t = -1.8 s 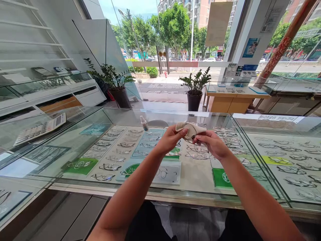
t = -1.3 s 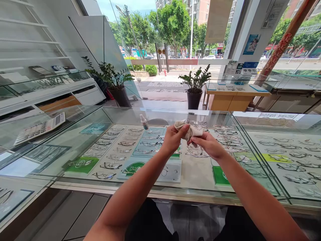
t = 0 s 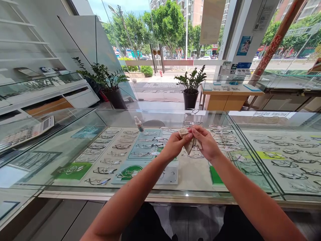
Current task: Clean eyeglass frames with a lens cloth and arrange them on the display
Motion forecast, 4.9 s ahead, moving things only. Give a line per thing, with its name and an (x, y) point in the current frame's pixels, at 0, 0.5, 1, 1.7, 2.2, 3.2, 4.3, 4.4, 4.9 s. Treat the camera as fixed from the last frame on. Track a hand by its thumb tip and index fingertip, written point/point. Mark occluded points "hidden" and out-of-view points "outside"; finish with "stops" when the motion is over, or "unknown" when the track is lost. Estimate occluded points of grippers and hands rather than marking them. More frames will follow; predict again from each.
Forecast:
left hand: (194, 135)/(195, 136) (196, 139)/(194, 138) (198, 143)/(195, 142) (190, 132)/(193, 136) (194, 136)/(194, 136) (195, 138)/(194, 139) (193, 134)/(194, 136) (194, 136)/(193, 137) (197, 142)/(194, 142)

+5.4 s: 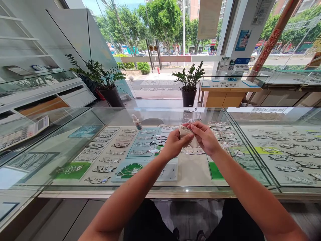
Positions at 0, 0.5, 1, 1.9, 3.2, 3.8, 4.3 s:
thin metal-rimmed eyeglasses: (189, 124) (188, 124) (190, 125) (190, 124) (189, 124) (189, 124) (201, 114)
beige lens cloth: (187, 135) (190, 138) (192, 136) (189, 137) (190, 138) (187, 138) (179, 122)
left hand: (194, 134)/(193, 129) (188, 128)/(193, 130) (194, 137)/(196, 129) (189, 130)/(194, 128) (188, 128)/(193, 133) (190, 130)/(191, 133) (178, 122)/(184, 124)
right hand: (191, 125)/(189, 126) (191, 126)/(191, 127) (194, 123)/(192, 125) (192, 124)/(191, 126) (192, 126)/(191, 126) (190, 127)/(189, 128) (202, 118)/(201, 119)

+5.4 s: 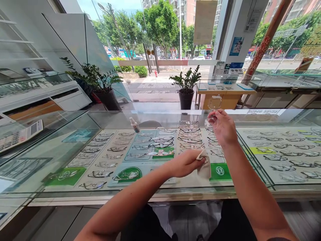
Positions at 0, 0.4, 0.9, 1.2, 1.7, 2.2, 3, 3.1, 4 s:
thin metal-rimmed eyeglasses: (215, 109) (204, 116) (218, 99) (203, 97) (199, 95) (187, 80) (190, 77) (189, 78) (191, 83)
beige lens cloth: (203, 163) (208, 177) (203, 174) stops
left hand: (208, 161)/(200, 167) (212, 174)/(211, 169) (187, 106)/(186, 96) (207, 111)/(201, 76) (199, 105)/(189, 83) (183, 87)/(163, 69) (182, 85)/(163, 69) (182, 85)/(163, 72) (186, 88)/(169, 77)
right hand: (216, 112)/(215, 114) (205, 120)/(205, 123) (226, 100)/(226, 104) (215, 103)/(216, 110) (212, 92)/(207, 100) (200, 93)/(211, 71) (205, 88)/(217, 70) (205, 87)/(217, 71) (206, 89)/(213, 75)

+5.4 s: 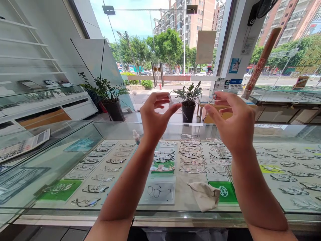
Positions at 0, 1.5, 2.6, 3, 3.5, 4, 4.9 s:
left hand: (181, 105)/(169, 97) (189, 109)/(172, 100) (188, 109)/(173, 99) (183, 106)/(170, 97) (182, 106)/(169, 98) (186, 108)/(172, 98) (179, 106)/(167, 94)
right hand: (208, 106)/(211, 93) (208, 109)/(211, 97) (208, 108)/(213, 97) (206, 108)/(212, 94) (206, 106)/(209, 95) (208, 105)/(211, 97) (212, 99)/(210, 94)

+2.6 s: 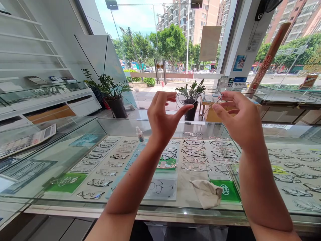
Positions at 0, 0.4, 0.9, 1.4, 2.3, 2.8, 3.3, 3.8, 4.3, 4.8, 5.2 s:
thin metal-rimmed eyeglasses: (198, 99) (197, 96) (196, 96) (197, 97) (196, 95) (198, 97) (199, 97) (199, 98) (195, 98) (194, 105) (194, 106)
left hand: (193, 106)/(178, 96) (187, 103)/(174, 94) (186, 103)/(174, 95) (191, 105)/(177, 95) (184, 104)/(172, 90) (189, 107)/(174, 92) (188, 107)/(175, 91) (188, 107)/(176, 92) (188, 105)/(175, 91) (194, 109)/(187, 94) (196, 114)/(192, 94)
right hand: (214, 106)/(219, 94) (212, 105)/(218, 91) (212, 104)/(215, 92) (214, 102)/(216, 94) (219, 96)/(217, 91) (224, 95)/(219, 92) (224, 95)/(222, 94) (224, 97)/(222, 96) (217, 99)/(216, 98) (205, 107)/(203, 106) (203, 110)/(203, 112)

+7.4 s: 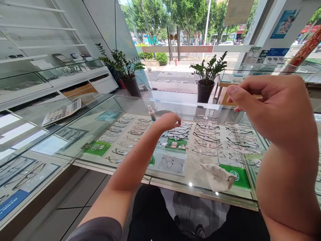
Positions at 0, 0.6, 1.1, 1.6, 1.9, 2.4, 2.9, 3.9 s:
thin metal-rimmed eyeglasses: (179, 125) (175, 115) (170, 107) hidden hidden hidden (179, 113) (191, 103)
beige lens cloth: (218, 177) (215, 177) (195, 135) (167, 118) (166, 123) (175, 116) (185, 108) (226, 121)
left hand: (178, 126)/(179, 126) (175, 114)/(174, 116) (170, 105)/(171, 108) (155, 93)/(158, 96) (153, 92)/(156, 96) (155, 93)/(158, 97) (178, 114)/(180, 115) (192, 103)/(189, 107)
right hand: (229, 89)/(225, 103) (213, 175)/(216, 167) (199, 133)/(196, 131) (163, 114)/(164, 115) (156, 117)/(159, 114) (166, 112)/(167, 112) (184, 107)/(183, 107) (225, 114)/(221, 123)

